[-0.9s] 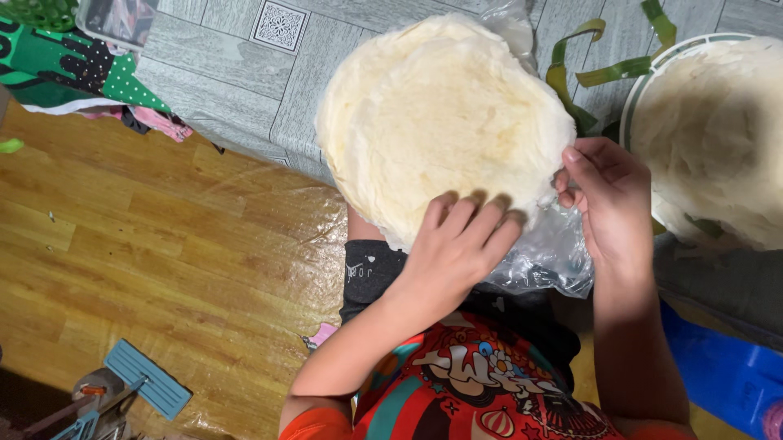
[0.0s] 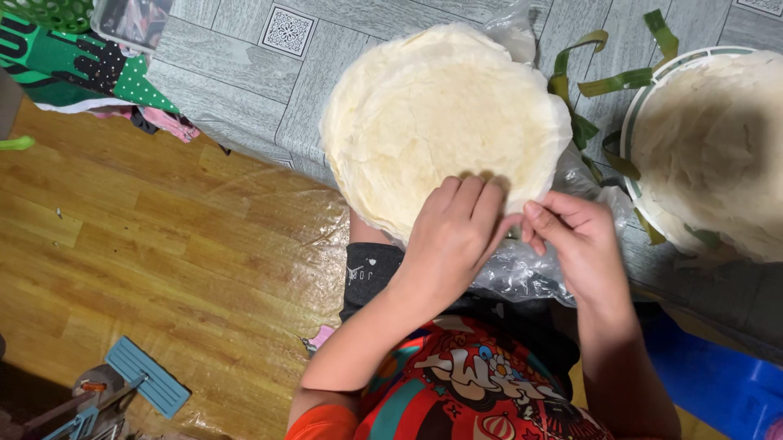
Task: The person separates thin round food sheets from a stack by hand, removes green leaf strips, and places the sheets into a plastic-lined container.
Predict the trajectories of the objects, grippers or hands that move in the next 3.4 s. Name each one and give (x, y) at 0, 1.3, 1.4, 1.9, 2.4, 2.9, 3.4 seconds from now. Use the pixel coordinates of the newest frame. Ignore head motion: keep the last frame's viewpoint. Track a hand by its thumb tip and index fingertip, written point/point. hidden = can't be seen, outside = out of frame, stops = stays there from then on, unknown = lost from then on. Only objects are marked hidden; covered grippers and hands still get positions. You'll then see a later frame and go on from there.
thin round pale food sheet: (460, 132) (465, 145) (452, 150) (445, 132) (418, 131) (309, 157) (238, 195)
left hand: (515, 219)/(501, 182) (434, 129)/(430, 131) (415, 122)/(406, 141) (493, 100)/(450, 69) (340, 85)/(344, 106) (223, 144)/(226, 131) (299, 154)/(285, 130)
right hand: (530, 207)/(518, 214) (530, 177)/(537, 191) (530, 179)/(532, 184) (490, 84)/(500, 92) (565, 82)/(554, 94) (546, 92)/(544, 113) (520, 139)/(561, 54)

